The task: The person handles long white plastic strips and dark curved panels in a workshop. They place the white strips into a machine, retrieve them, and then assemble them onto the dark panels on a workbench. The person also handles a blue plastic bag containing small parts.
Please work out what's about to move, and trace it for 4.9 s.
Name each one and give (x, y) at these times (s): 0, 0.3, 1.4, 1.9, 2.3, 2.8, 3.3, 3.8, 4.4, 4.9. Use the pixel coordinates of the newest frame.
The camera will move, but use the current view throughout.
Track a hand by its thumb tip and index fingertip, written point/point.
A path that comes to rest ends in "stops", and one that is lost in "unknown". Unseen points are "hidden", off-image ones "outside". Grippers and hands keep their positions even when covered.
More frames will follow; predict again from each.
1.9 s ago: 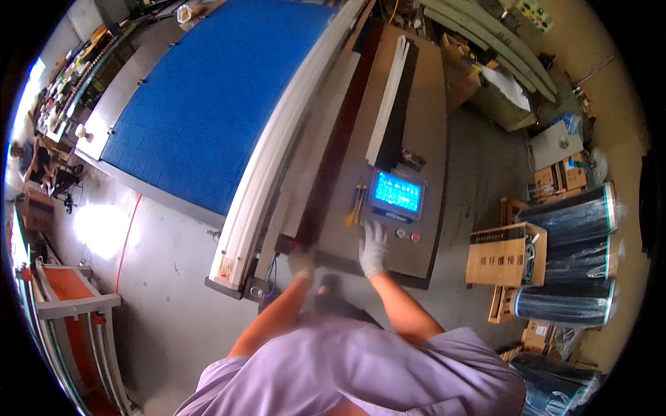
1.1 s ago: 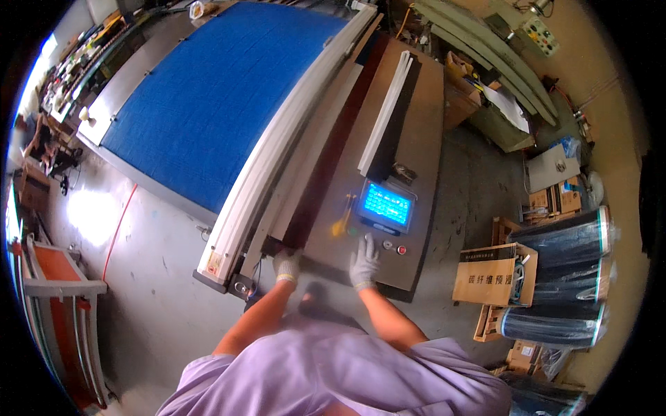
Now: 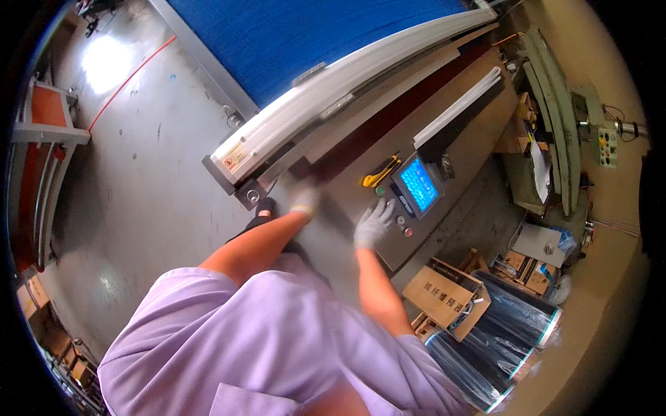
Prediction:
wide black and white strip: (375, 102) (375, 102) (384, 103) (519, 179) (501, 273) (474, 138) (463, 128) hidden hidden hidden
narrow white offcut strips: hidden hidden hidden hidden (376, 85) (376, 85) (376, 85) (356, 80) (395, 187) (373, 233)
left hand: (325, 182)/(314, 184) (327, 184)/(316, 185) (323, 157)/(323, 164) (405, 214)/(404, 174) (349, 185)/(352, 162) (400, 184)/(395, 184) (412, 156)/(404, 154) (302, 142)/(290, 143) (364, 286)/(362, 277) (313, 317)/(308, 315)
right hand: (369, 209)/(384, 200) (370, 208)/(385, 199) (373, 206)/(393, 192) (518, 197)/(522, 190) (575, 330)/(579, 321) (527, 198)/(519, 198) (414, 278)/(410, 277) (393, 247)/(397, 243) (402, 197)/(391, 197) (445, 269)/(440, 270)

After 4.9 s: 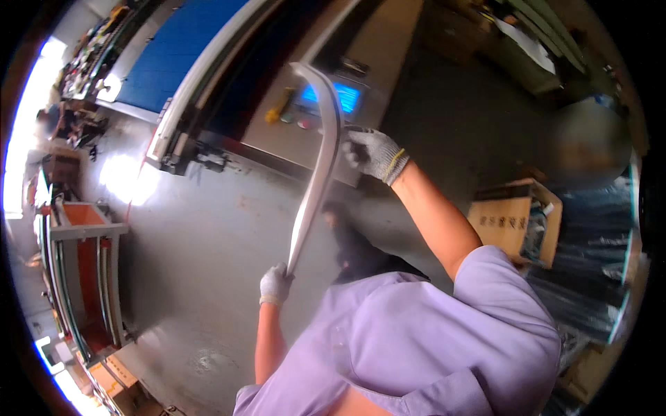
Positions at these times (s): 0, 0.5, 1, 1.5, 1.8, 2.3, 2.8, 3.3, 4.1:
narrow white offcut strips: (325, 166) (592, 194) (532, 217) (516, 223) (507, 220) (504, 214) (501, 215) (501, 222) hidden
left hand: (293, 275)/(286, 274) (317, 293)/(316, 289) (430, 235)/(424, 231) (432, 261)/(425, 258) (452, 249)/(445, 247) (492, 245)/(488, 242) (461, 253)/(457, 249) (460, 251)/(453, 251) (486, 233)/(479, 231)
right hand: (352, 129)/(345, 133) (598, 214)/(596, 202) (526, 242)/(524, 245) (512, 244)/(513, 245) (500, 240)/(502, 239) (496, 235)/(502, 227) (494, 236)/(496, 230) (509, 228)/(510, 232) (534, 234)/(533, 233)

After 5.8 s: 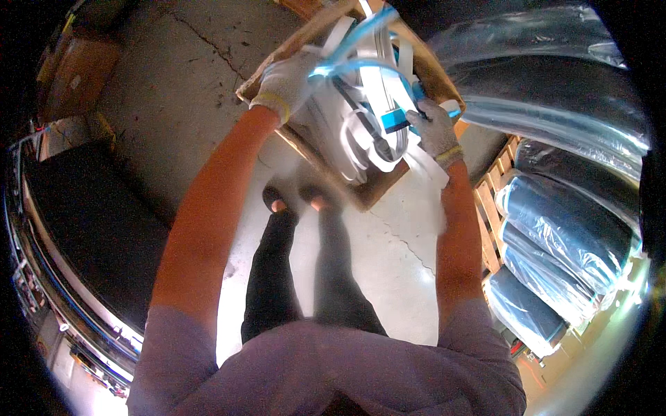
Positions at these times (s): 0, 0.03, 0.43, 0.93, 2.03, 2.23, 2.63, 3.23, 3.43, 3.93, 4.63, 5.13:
stack of black and white strips: hidden hidden hidden hidden hidden hidden hidden (84, 312) (84, 312) (79, 308) (73, 299) (67, 276)
tangle of white and blue scraps: (375, 99) (372, 91) (347, 99) (348, 101) (340, 85) (338, 85) (337, 87) hidden hidden hidden hidden hidden
left hand: (319, 78)/(315, 65) (318, 77)/(314, 63) (300, 142)/(291, 125) (316, 160)/(311, 133) (319, 161)/(311, 133) (291, 185)/(277, 158) (251, 313)/(243, 308) (240, 370)/(241, 368) (179, 370)/(178, 368) (116, 329)/(115, 327) (107, 323)/(112, 321) (91, 304)/(93, 301)
right hand: (402, 114)/(405, 112) (402, 114)/(403, 112) (355, 157)/(367, 125) (331, 163)/(330, 149) (326, 150)/(322, 140) (343, 148)/(338, 135) (360, 135)/(358, 127) (160, 208)/(163, 200) (124, 306)/(123, 298) (96, 313)/(103, 304) (102, 309)/(107, 304) (80, 268)/(84, 262)

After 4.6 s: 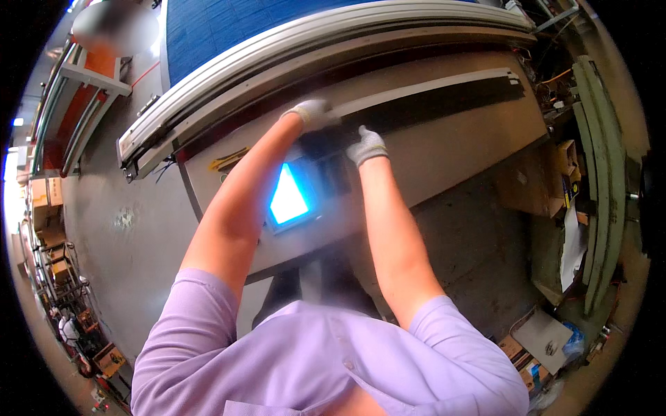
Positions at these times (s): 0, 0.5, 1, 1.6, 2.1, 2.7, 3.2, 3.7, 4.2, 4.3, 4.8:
stack of black and white strips: (421, 102) (442, 108) (453, 117) (459, 143) (460, 162) (475, 211) (427, 239) (97, 256) (59, 230) (52, 221) (42, 133)
left hand: (340, 121)/(328, 112) (389, 133)/(384, 124) (401, 127)/(393, 126) (433, 180)/(425, 164) (432, 215)/(420, 203) (444, 225)/(442, 222) (398, 246)/(449, 245) (77, 270)/(78, 260) (53, 225)/(54, 208) (50, 219)/(52, 204) (41, 161)/(44, 151)
right hand: (359, 119)/(353, 122) (421, 124)/(416, 125) (443, 136)/(433, 138) (451, 174)/(458, 173) (444, 201)/(445, 194) (454, 266)/(471, 247) (364, 378)/(398, 358) (216, 352)/(187, 325) (107, 251)/(88, 225) (92, 227)/(79, 205) (69, 117)/(63, 113)

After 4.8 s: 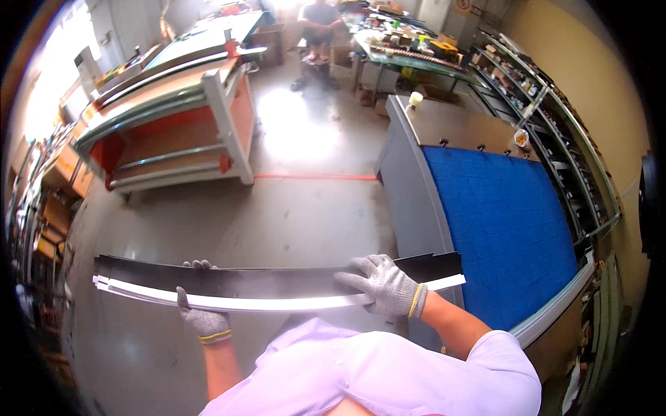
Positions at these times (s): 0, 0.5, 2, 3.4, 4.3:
stack of black and white strips: (281, 288) (333, 90) (425, 63) (489, 95) (515, 110)
left hand: (182, 288)/(189, 264) (305, 66)/(316, 66) (439, 53)/(445, 64) (496, 92)/(497, 96) (519, 108)/(519, 111)
right hand: (365, 300)/(342, 274) (387, 146)/(388, 124) (396, 73)/(413, 73) (463, 91)/(475, 96) (497, 102)/(506, 108)

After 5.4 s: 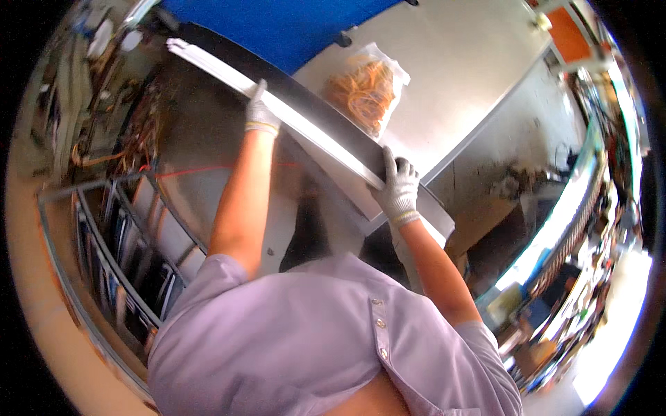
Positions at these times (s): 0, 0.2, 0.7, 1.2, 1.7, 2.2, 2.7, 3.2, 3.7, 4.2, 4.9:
stack of black and white strips: (317, 125) (326, 124) (333, 135) (327, 131) (325, 131) (320, 125) (324, 120) (334, 132) (317, 129) (321, 123) (312, 111)
left hand: (262, 82)/(263, 82) (275, 85)/(248, 77) (305, 135)/(334, 103) (302, 136)/(333, 105) (304, 134)/(333, 105) (324, 162)/(341, 139) (352, 203)/(365, 178) (348, 191)/(350, 173) (340, 162)/(343, 168) (343, 157)/(345, 163) (332, 136)/(345, 150)
right hand: (373, 186)/(388, 149) (365, 177)/(380, 139) (431, 213)/(448, 212) (414, 213)/(420, 208) (431, 222)/(439, 223) (413, 188)/(410, 188) (423, 170)/(418, 171) (421, 206)/(442, 176) (402, 217)/(415, 175) (380, 186)/(391, 160) (388, 170)/(395, 159)

